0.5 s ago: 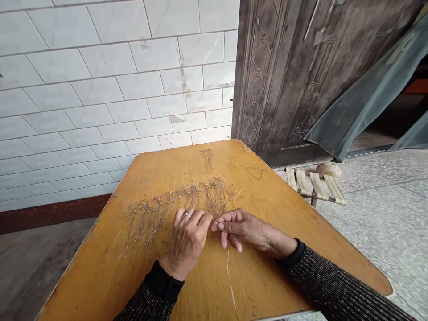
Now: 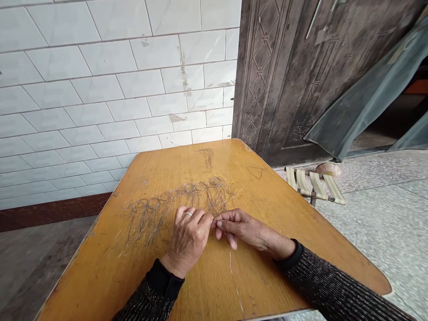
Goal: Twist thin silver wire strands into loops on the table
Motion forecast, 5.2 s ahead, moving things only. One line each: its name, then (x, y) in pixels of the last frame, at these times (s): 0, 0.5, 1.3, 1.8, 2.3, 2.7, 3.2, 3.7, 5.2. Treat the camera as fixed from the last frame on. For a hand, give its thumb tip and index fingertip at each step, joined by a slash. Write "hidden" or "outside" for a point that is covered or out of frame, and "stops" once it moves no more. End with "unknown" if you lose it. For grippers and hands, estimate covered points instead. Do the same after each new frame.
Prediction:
thin silver wire strand: (229, 246) (229, 242) (225, 228) (219, 233) (221, 232) (220, 222) (225, 227) (235, 230) (202, 221)
left hand: (208, 220)/(211, 224) (208, 220)/(209, 227) (208, 217)/(212, 212) (223, 224)/(224, 229) (227, 230)/(228, 236) (223, 221)/(225, 225) (217, 217)/(222, 214) (216, 211)/(219, 214) (206, 216)/(206, 223)
right hand: (216, 222)/(215, 231) (215, 225)/(219, 232) (217, 215)/(224, 224) (221, 211)/(220, 214) (222, 212)/(225, 217) (225, 214)/(223, 214) (224, 212)/(222, 214) (223, 214)/(224, 214) (221, 229)/(215, 228)

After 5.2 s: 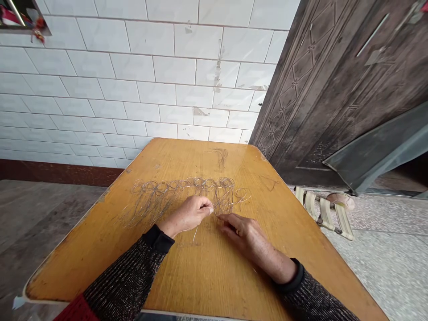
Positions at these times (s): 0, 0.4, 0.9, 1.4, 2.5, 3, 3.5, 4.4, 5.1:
thin silver wire strand: (207, 214) (205, 213) (202, 212) (197, 203) (226, 226) (228, 227) (232, 222) (232, 219) (236, 217)
left hand: (212, 210)/(211, 218) (209, 208)/(209, 215) (207, 206)/(204, 214) (204, 195)/(201, 201) (235, 220)/(230, 230) (238, 230)/(241, 231) (239, 225)/(241, 227) (232, 230)/(239, 228) (229, 228)/(239, 233)
right hand: (224, 227)/(218, 225) (225, 227)/(219, 232) (226, 228)/(222, 235) (226, 218)/(233, 228) (228, 210)/(230, 219) (237, 204)/(236, 216) (240, 202)/(238, 213) (238, 203)/(236, 213) (241, 201)/(240, 212)

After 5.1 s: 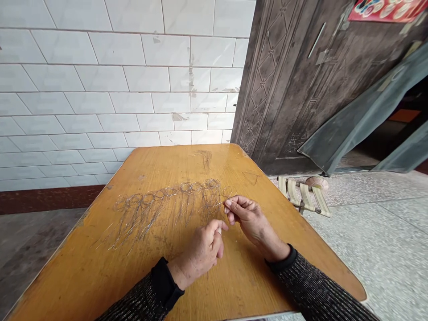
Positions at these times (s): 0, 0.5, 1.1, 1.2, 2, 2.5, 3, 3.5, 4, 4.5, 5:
thin silver wire strand: (223, 218) (225, 217) (230, 215) (231, 214) (234, 214) (243, 210) (230, 233) (225, 226) (224, 222) stops
left hand: (219, 230)/(229, 233) (220, 228)/(227, 233) (224, 232)/(229, 239) (225, 232)/(230, 239) (229, 238)/(233, 248) (230, 257)/(234, 266) (208, 211)/(206, 211) (222, 223)/(227, 232) (225, 227)/(229, 231) stops
right hand: (226, 202)/(227, 212) (228, 201)/(228, 209) (236, 195)/(236, 202) (237, 193)/(238, 200) (241, 192)/(241, 198) (255, 182)/(254, 185) (230, 205)/(228, 213) (224, 207)/(223, 216) (221, 210)/(221, 219) (219, 211)/(220, 220) (217, 212)/(219, 222)

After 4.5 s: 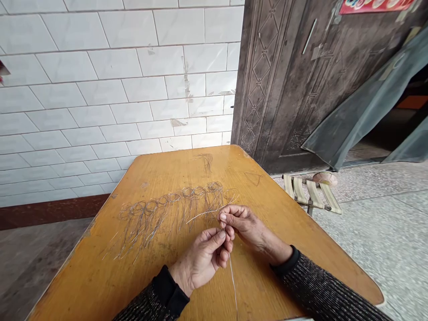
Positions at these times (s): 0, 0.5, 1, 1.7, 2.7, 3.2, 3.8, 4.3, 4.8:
thin silver wire strand: (225, 227) (224, 228) (210, 228) (201, 225) (209, 166) (207, 164) hidden hidden hidden
left hand: (228, 232)/(231, 236) (228, 231)/(231, 238) (211, 220)/(209, 222) (186, 203)/(190, 204) (243, 283)/(243, 285) unknown
right hand: (220, 215)/(222, 225) (219, 217)/(222, 227) (219, 218)/(219, 235) (208, 256)/(217, 260) (210, 164)/(213, 168) (208, 161)/(208, 162) (235, 176)/(233, 176) (237, 192)/(241, 197) (239, 190)/(240, 185)

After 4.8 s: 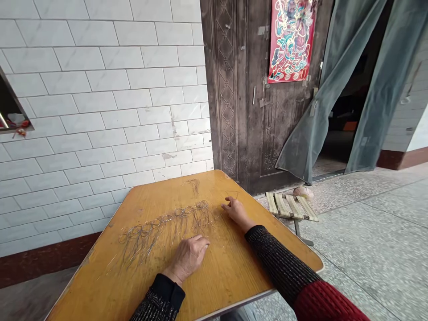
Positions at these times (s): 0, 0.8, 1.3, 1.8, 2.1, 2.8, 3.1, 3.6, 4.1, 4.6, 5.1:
thin silver wire strand: (221, 213) (222, 218) (224, 220) (223, 215) (221, 215) (217, 218) (216, 219) (212, 227) (208, 228) (206, 226) (193, 219)
left hand: (205, 245)/(210, 247) (196, 239)/(202, 240) (194, 238)/(200, 239) (198, 237)/(203, 238) (205, 232)/(209, 231) (218, 213)/(212, 208) (209, 212)/(206, 208) (208, 211)/(206, 209) (205, 211)/(201, 211) (198, 209)/(194, 210) (187, 207)/(183, 206)
right hand: (222, 205)/(223, 202) (223, 215)/(222, 216) (226, 214)/(224, 216) (225, 207)/(225, 212) (223, 206)/(223, 212) (218, 213)/(218, 218) (222, 218)/(221, 222) (221, 223)/(222, 226) (222, 220)/(225, 224) (219, 229)/(224, 230) (233, 214)/(236, 218)

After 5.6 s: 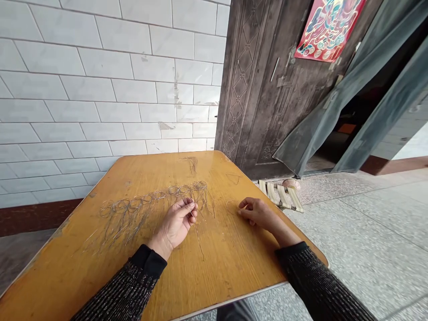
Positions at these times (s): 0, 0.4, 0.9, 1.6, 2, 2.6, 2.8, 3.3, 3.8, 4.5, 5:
thin silver wire strand: (198, 227) (198, 219) (205, 211) (207, 204) (213, 208) (215, 213) (215, 211) (214, 205) (212, 219) (215, 218) (214, 211)
left hand: (197, 206)/(192, 204) (194, 205)/(190, 206) (200, 207)/(198, 207) (207, 211)/(207, 212) (200, 205)/(202, 206) (193, 206)/(190, 198) (191, 205)/(193, 201) (187, 203)/(190, 207) (185, 207)/(189, 207) (184, 205)/(193, 204) (188, 210)/(192, 209)
right hand: (241, 212)/(242, 210) (198, 205)/(201, 210) (206, 197)/(209, 208) (205, 202)/(203, 203) (210, 199)/(206, 198) (210, 198)/(207, 197) (212, 198)/(210, 197) (214, 199)/(212, 199) (206, 204)/(206, 205) (206, 208)/(206, 208) (211, 203)/(208, 203)

